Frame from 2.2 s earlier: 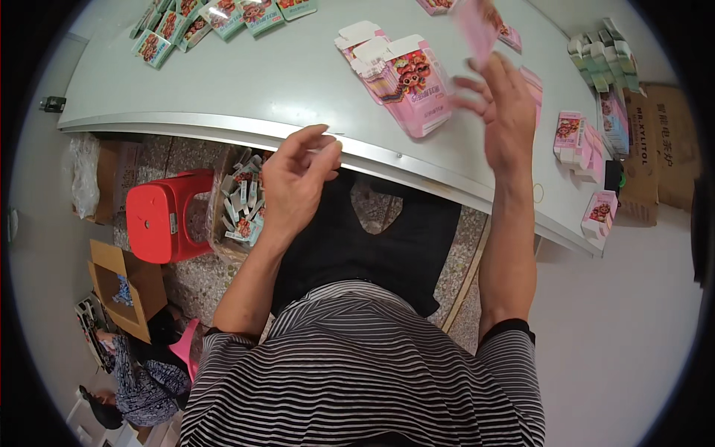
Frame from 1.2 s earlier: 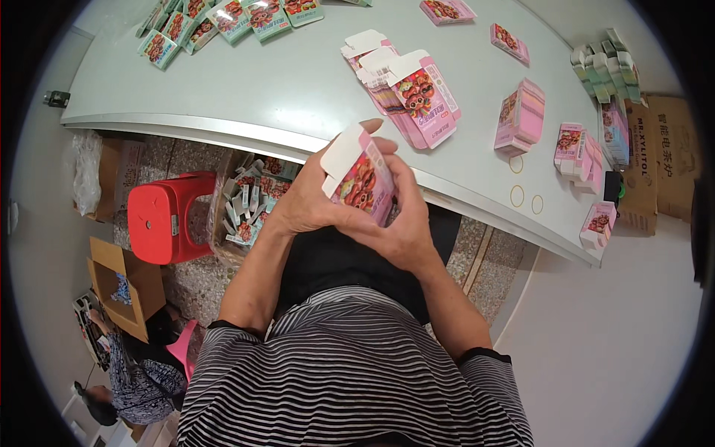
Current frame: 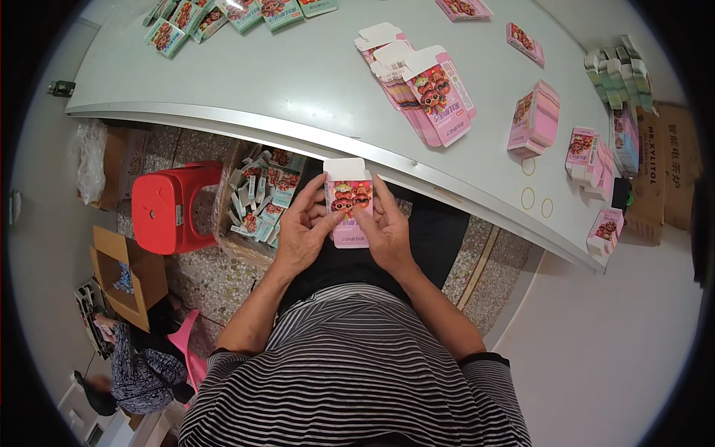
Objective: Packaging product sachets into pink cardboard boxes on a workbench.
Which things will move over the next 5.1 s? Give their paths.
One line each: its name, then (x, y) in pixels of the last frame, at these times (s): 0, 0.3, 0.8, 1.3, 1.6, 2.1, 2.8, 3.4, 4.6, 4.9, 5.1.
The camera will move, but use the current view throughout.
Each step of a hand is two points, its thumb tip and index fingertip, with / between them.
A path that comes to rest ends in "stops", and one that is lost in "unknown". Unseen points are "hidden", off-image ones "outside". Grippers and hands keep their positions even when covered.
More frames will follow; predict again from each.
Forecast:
pink cardboard box: (350, 203) (345, 224) (342, 252) (341, 257) (341, 257) (342, 257) (538, 22) stops
pink cardboard box: (439, 95) (439, 95) (439, 95) (439, 95) (439, 95) (439, 95) (439, 95) (450, 94) (359, 193) (356, 206) (350, 222)
left hand: (339, 215)/(322, 175) (332, 233)/(326, 197) (331, 238)/(331, 227) (329, 238)/(332, 228) (330, 241)/(334, 234) (335, 252)/(337, 241) (366, 141)/(359, 123) (381, 153)/(364, 115) (350, 204)/(331, 166) (343, 218)/(331, 177) (337, 232)/(334, 201)
right hand: (361, 208)/(371, 174) (355, 225)/(357, 196) (355, 237)/(352, 229) (356, 233)/(348, 229) (356, 235)/(347, 232) (354, 246)/(347, 236) (444, 90)/(500, 61) (424, 122)/(484, 83) (371, 187)/(370, 172) (367, 206)/(377, 175) (361, 218)/(367, 194)

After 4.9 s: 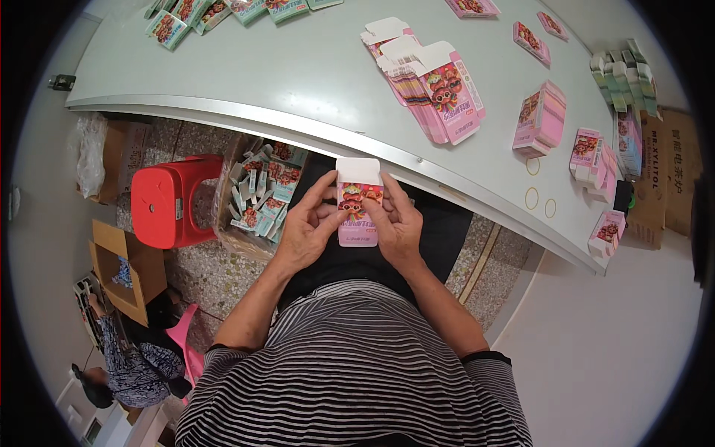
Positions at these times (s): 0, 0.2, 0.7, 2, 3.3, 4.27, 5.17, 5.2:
pink cardboard box: (359, 202) (352, 219) (349, 248) (351, 254) (522, 5) (522, 5) hidden hidden
pink cardboard box: (451, 92) (451, 92) (451, 92) (451, 92) (355, 192) (347, 209) (342, 254) (342, 254)
left hand: (345, 214)/(334, 172) (338, 228)/(336, 196) (337, 232)/(337, 222) (341, 244)/(343, 234) (368, 239)/(362, 142) (337, 217)/(327, 184) (326, 232)/(330, 224) (326, 232)/(330, 224)
right hand: (369, 202)/(380, 171) (363, 214)/(369, 190) (362, 228)/(360, 221) (360, 242)/(353, 231) (349, 233)/(379, 160) (360, 208)/(366, 179) (354, 227)/(347, 223) (354, 227)/(346, 223)

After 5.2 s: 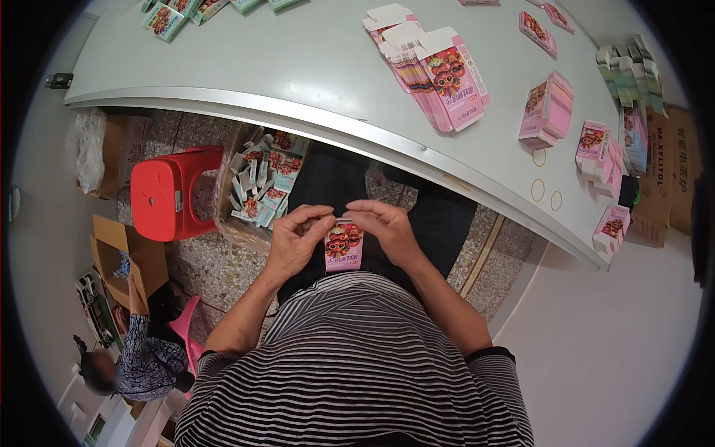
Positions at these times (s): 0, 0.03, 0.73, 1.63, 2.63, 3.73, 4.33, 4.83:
pink cardboard box: (344, 245) (344, 245) (343, 249) (545, 13) stops
pink cardboard box: (452, 79) (452, 79) (452, 79) (453, 74) (362, 175) (339, 229) (337, 236) (335, 238)
left hand: (328, 222)/(332, 214) (328, 222)/(332, 214) (331, 235)/(334, 225) (333, 193)/(333, 176) (363, 188)/(356, 161) (326, 224)/(326, 199) (319, 216)/(324, 207) (322, 215)/(325, 208)
right hand: (357, 217)/(350, 213) (357, 217)/(349, 213) (354, 232)/(345, 224) (430, 94)/(485, 61) (368, 186)/(381, 168) (347, 213)/(347, 207) (350, 214)/(345, 211) (343, 216)/(337, 210)

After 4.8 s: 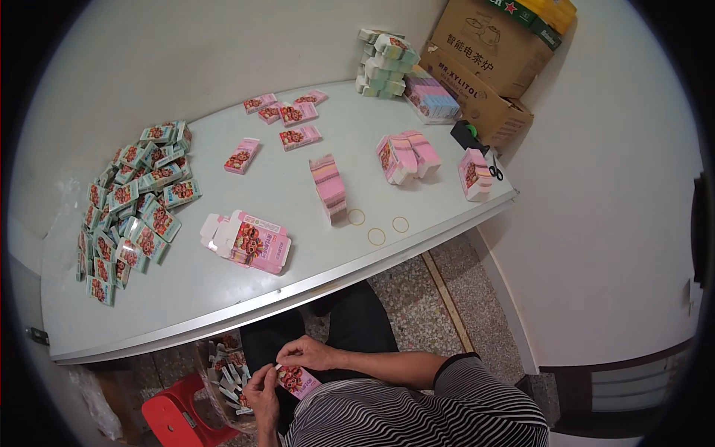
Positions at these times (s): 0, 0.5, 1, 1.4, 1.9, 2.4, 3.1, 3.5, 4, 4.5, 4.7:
pink cardboard box: (296, 380) (298, 385) (289, 378) (232, 125) hidden hidden hidden hidden hidden hidden hidden
pink cardboard box: (258, 242) (258, 242) (258, 242) (254, 237) (250, 232) (258, 244) (273, 331) (280, 340) (289, 355) (302, 373) (303, 376)
left hand: (272, 371)/(272, 366) (277, 378)/(277, 372) (264, 373)/(261, 365) (248, 367)/(241, 357) (280, 358)/(276, 351) (265, 350)/(245, 332) (277, 339)/(268, 326) (274, 346)/(261, 335) (283, 362)/(271, 348) (286, 367)/(283, 363) (285, 368)/(281, 361)
right hand: (282, 362)/(279, 362) (287, 369)/(282, 367) (294, 381)/(285, 367) (228, 233)/(243, 195) (259, 263)/(268, 210) (265, 274)/(283, 218) (276, 352)/(279, 330) (285, 346)/(282, 339) (294, 352)/(285, 336) (300, 357)/(295, 353) (301, 359)/(295, 355)

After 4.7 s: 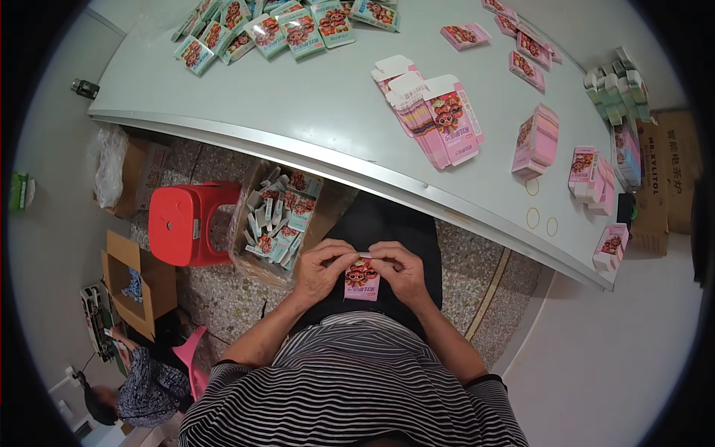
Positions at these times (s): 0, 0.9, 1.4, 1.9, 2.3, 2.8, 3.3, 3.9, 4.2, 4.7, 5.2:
pink cardboard box: (454, 120) (454, 120) (454, 120) (458, 109) (367, 216) (367, 232) (373, 236) (371, 244) (369, 257) (368, 273) (367, 281)
left hand: (353, 257)/(355, 247) (351, 273)/(355, 265) (337, 220)/(335, 202) (350, 229)/(346, 207) (382, 251)/(379, 180) (358, 230)/(353, 215) (362, 245)/(350, 217) (361, 255)/(350, 216) (359, 261)/(359, 235) (356, 258)/(355, 239) (354, 266)/(358, 258)
right hand: (377, 261)/(373, 252) (370, 274)/(364, 263) (478, 115)/(512, 94) (432, 135)/(486, 103) (358, 251)/(380, 201) (364, 241)/(373, 224) (379, 239)/(377, 236) (375, 248)/(390, 216) (376, 254)/(381, 232) (380, 254)/(379, 249) (376, 262)/(369, 259)

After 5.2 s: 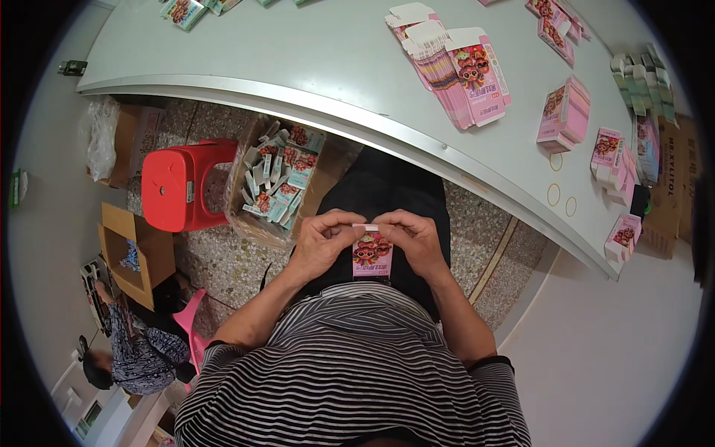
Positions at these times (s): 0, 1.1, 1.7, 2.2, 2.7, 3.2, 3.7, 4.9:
pink cardboard box: (372, 250) (371, 256) (369, 259) (457, 140) outside stops
pink cardboard box: (478, 76) (478, 76) (478, 76) (478, 76) (477, 66) (384, 164) (382, 179) (368, 225)
left hand: (357, 232)/(363, 223) (357, 233)/(364, 230) (354, 246)/(360, 236) (342, 201)/(342, 177) (354, 202)/(355, 189) (388, 225)/(384, 119) (374, 188)/(369, 167) (356, 232)/(355, 199)
right hand: (382, 229)/(375, 224) (383, 232)/(377, 228) (382, 247)/(375, 236) (486, 142)/(487, 117) (454, 81)/(506, 59) (376, 209)/(426, 136) (376, 197)/(403, 162) (381, 219)/(384, 201)

